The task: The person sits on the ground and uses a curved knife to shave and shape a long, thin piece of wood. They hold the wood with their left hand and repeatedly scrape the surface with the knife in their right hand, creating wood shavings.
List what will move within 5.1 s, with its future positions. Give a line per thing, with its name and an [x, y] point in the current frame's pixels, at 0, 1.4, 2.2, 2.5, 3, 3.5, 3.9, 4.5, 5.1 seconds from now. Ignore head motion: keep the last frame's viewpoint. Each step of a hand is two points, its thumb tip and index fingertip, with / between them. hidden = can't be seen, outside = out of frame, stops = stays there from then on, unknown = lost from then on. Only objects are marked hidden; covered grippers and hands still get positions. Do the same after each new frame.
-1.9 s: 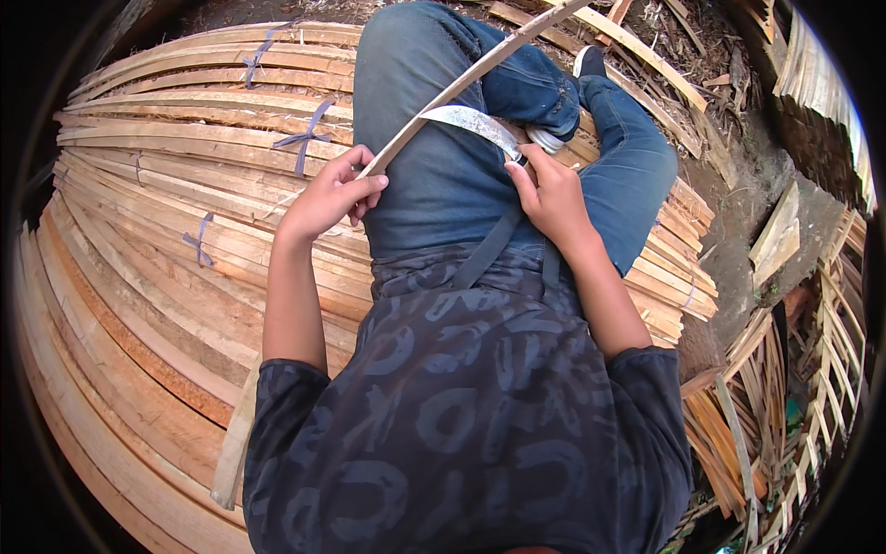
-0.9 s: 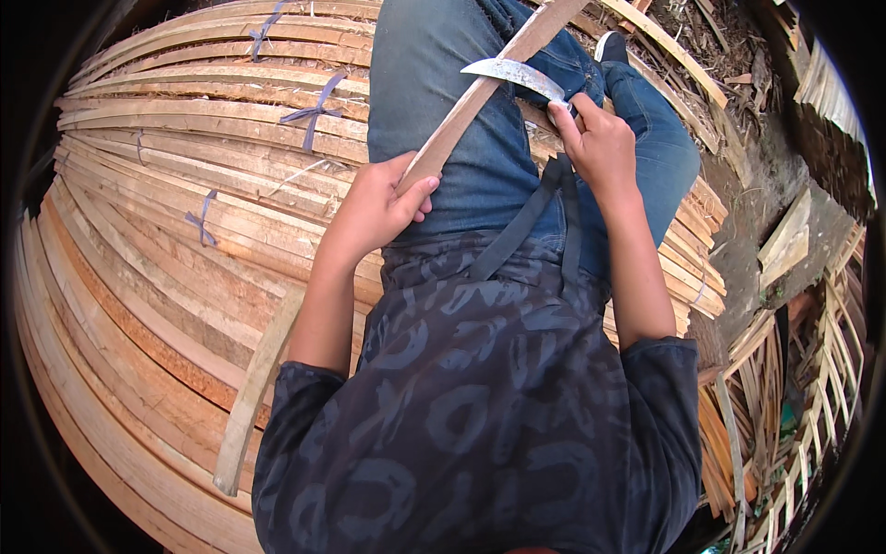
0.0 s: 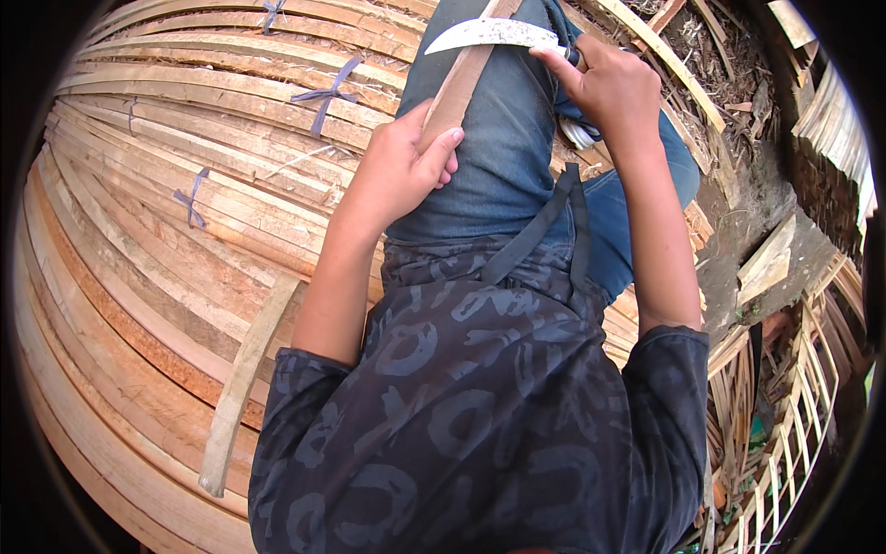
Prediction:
long thin wooden strip: [487, 24] [649, 22] [672, 6] [696, 9] [701, 12] [687, 1] outside [687, 28] [654, 18]
curved knife: [526, 35] [649, 45] [638, 38] [643, 48] [643, 45] [561, 73] [555, 73] [645, 29] [560, 67]
left hand: [461, 131]/[460, 128] [504, 152]/[497, 155] [492, 134]/[491, 135] [484, 140]/[485, 138] [484, 137]/[482, 139] [481, 134]/[479, 136] [465, 139]/[466, 144] [486, 161]/[483, 154] [485, 153]/[483, 151]
right hand: [528, 58]/[589, 72] [653, 69]/[683, 98] [646, 53]/[670, 87] [647, 65]/[667, 98] [645, 63]/[660, 96] [571, 93]/[605, 112] [568, 99]/[603, 110] [656, 53]/[680, 87] [580, 91]/[621, 103]

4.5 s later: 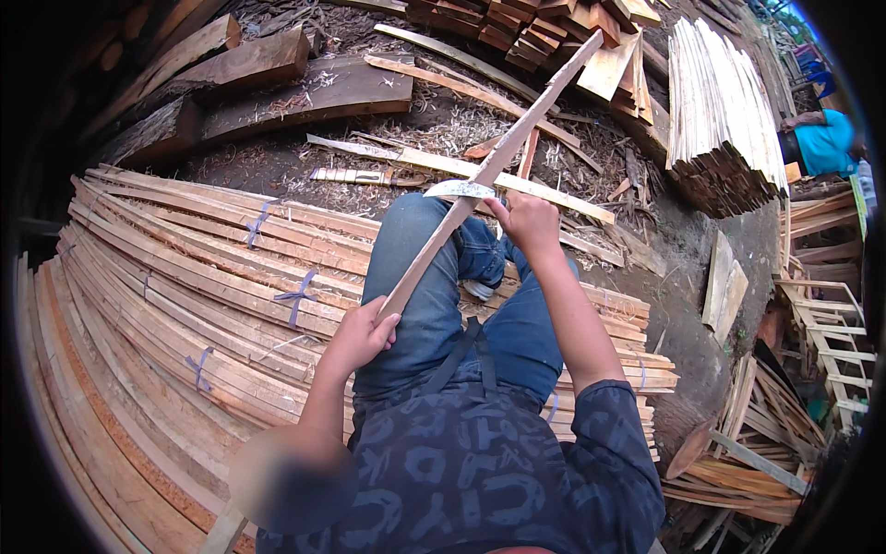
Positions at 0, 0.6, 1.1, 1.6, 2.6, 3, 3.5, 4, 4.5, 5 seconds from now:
long thin wooden strip: [487, 173] [469, 181] [490, 169] [462, 172] [478, 157] [471, 162] [452, 165] [458, 140] [467, 153] [474, 152]
curved knife: [473, 190] [431, 243] [525, 149] [450, 220] [496, 162] [429, 225] [438, 244] [454, 206] [451, 218] [485, 195]
left hand: [398, 315]/[398, 313] [397, 311]/[399, 312] [402, 312]/[401, 315] [382, 317]/[385, 312] [388, 313]/[384, 313] [387, 312]/[382, 312] [381, 316]/[373, 320] [382, 306]/[376, 307] [385, 303]/[379, 302] [386, 308]/[379, 300]
right hand: [483, 202]/[514, 213] [446, 253]/[479, 248] [527, 167]/[539, 189] [461, 233]/[479, 239] [484, 186]/[508, 202] [449, 217]/[479, 219] [442, 254]/[466, 266] [466, 210]/[503, 219] [448, 230]/[488, 227] [487, 209]/[515, 221]

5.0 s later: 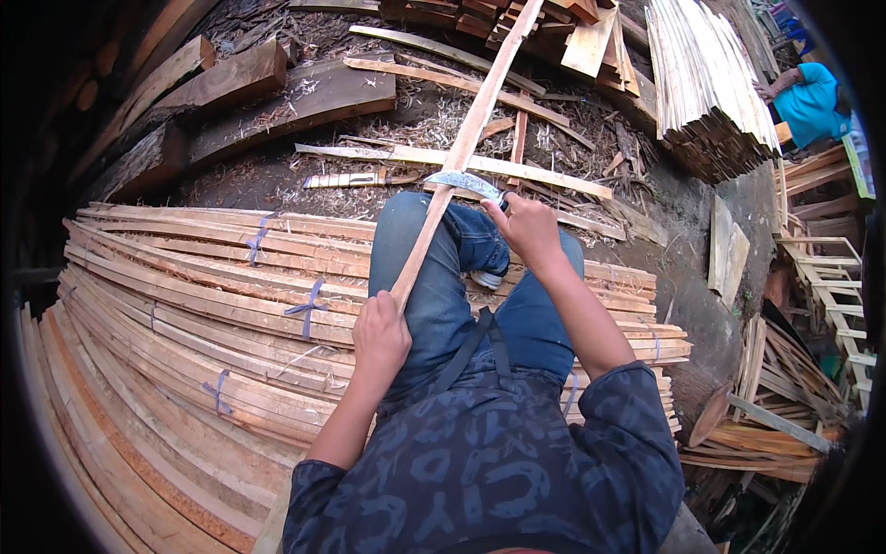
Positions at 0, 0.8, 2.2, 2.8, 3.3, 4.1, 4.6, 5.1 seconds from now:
long thin wooden strip: [464, 145] [467, 151] [526, 162] [516, 174] [510, 176] [508, 179] stops
curved knife: [480, 187] [486, 191] [555, 176] [525, 204] [550, 185] [507, 224] [556, 188] [509, 212]
left hand: [396, 312]/[388, 304] [398, 311]/[377, 293] [361, 307]/[360, 290] stops
right hand: [484, 201]/[513, 209] [488, 214]/[507, 215] [543, 213]/[535, 215] [539, 222]/[526, 224] [541, 216]/[527, 218] [527, 240]/[521, 237] [544, 224]/[532, 226] [522, 232]/[511, 233]

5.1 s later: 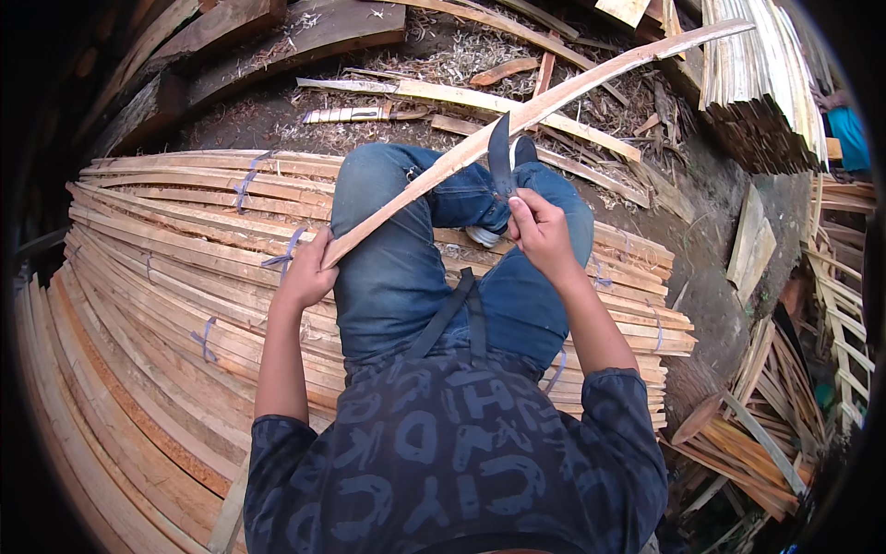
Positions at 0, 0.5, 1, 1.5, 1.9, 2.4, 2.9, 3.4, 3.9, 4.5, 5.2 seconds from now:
long thin wooden strip: [504, 130] [499, 133] [496, 135] [488, 135] [491, 138] [478, 145] [449, 139] [421, 132] [421, 135] [414, 137] [420, 130]
curved knife: [501, 172] [496, 167] [496, 169] [516, 170] [434, 231] [565, 149] [472, 199] [403, 237] [456, 165] [426, 212] [484, 144]
left hand: [328, 267]/[327, 247] [329, 267]/[329, 247] [331, 269]/[330, 248] [333, 269]/[331, 248] [334, 267]/[332, 247] [338, 265]/[336, 247] [344, 282]/[337, 256] [375, 288]/[355, 280] [373, 285]/[355, 276] stops
right hand: [513, 198]/[502, 197] [513, 190]/[500, 187] [515, 189]/[498, 190] [525, 193]/[500, 198] [461, 238]/[458, 235] [555, 176]/[532, 175] [475, 233]/[467, 225] [426, 259]/[431, 243] [469, 191]/[485, 187] [442, 224]/[467, 221] [495, 164]/[520, 172]

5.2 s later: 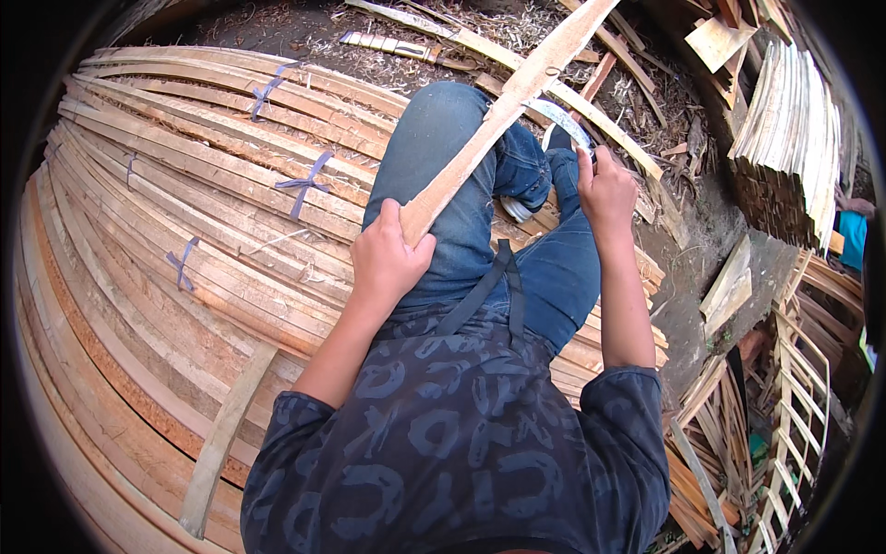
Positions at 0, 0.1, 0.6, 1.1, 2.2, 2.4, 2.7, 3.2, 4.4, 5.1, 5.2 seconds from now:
long thin wooden strip: [519, 90] [520, 87] [530, 78] [535, 78] [529, 108] [530, 130] [525, 131] [595, 210] [567, 239] stops
curved knife: [570, 127] [547, 156] [553, 119] [572, 112] [489, 192] [515, 182] [486, 194] [546, 254] [540, 263] [529, 267] [530, 266]
left hand: [424, 234]/[395, 222] [424, 233]/[396, 223] [422, 233]/[396, 222] [422, 230]/[397, 220] [401, 243]/[396, 241] [403, 250]/[409, 261] [409, 267]/[414, 263] [460, 293]/[475, 292] [459, 301]/[476, 304] stops
right hand: [576, 151]/[595, 167] [553, 176]/[575, 190] [554, 146]/[580, 164] [571, 132]/[594, 151] [484, 217]/[484, 229] [506, 208]/[506, 225] [487, 218]/[492, 230] [546, 263]/[554, 284] [538, 277]/[550, 300] [531, 279]/[545, 297] [543, 275]/[554, 295]

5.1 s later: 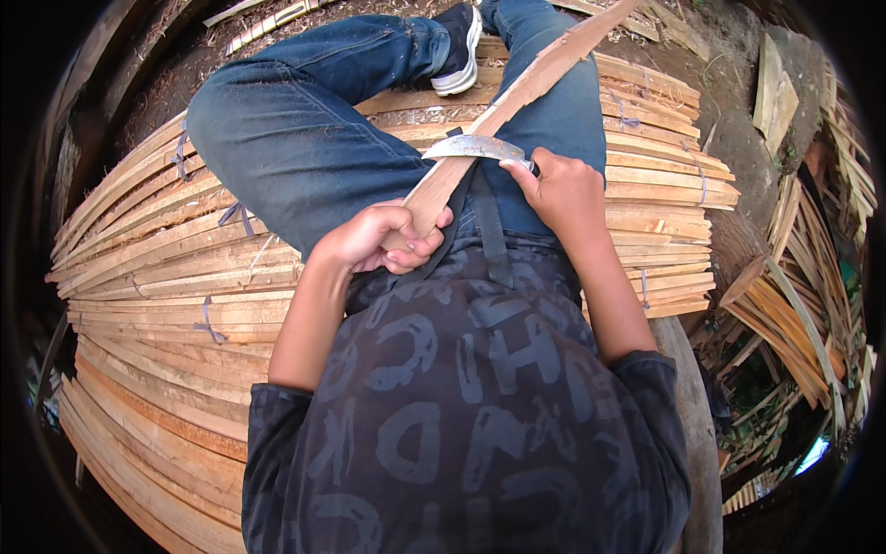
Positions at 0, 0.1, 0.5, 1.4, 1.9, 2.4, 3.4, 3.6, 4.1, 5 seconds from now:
long thin wooden strip: [515, 100] [514, 98] [504, 98] [496, 101] [496, 103] [497, 99] [498, 95] [503, 90] [507, 101] [506, 89]
curved knife: [498, 150] [502, 147] [636, 114] [621, 89] [500, 137] [519, 109] [559, 79] [499, 111] [516, 121] [515, 99]
left hand: [408, 238]/[442, 225] [408, 238]/[441, 226] [393, 246]/[428, 233] [382, 260]/[416, 246] [387, 255]/[416, 235] [399, 245]/[426, 227] [393, 243]/[423, 228] [390, 243]/[420, 227] [405, 241]/[421, 230] [389, 244]/[418, 229]
right hand: [505, 163]/[540, 175] [521, 151]/[554, 167] [635, 134]/[646, 170] [622, 116]/[636, 147] [512, 151]/[550, 174] [521, 122]/[562, 138] [550, 106]/[587, 129] [519, 115]/[560, 134] [518, 136]/[556, 161] [520, 120]/[560, 138]

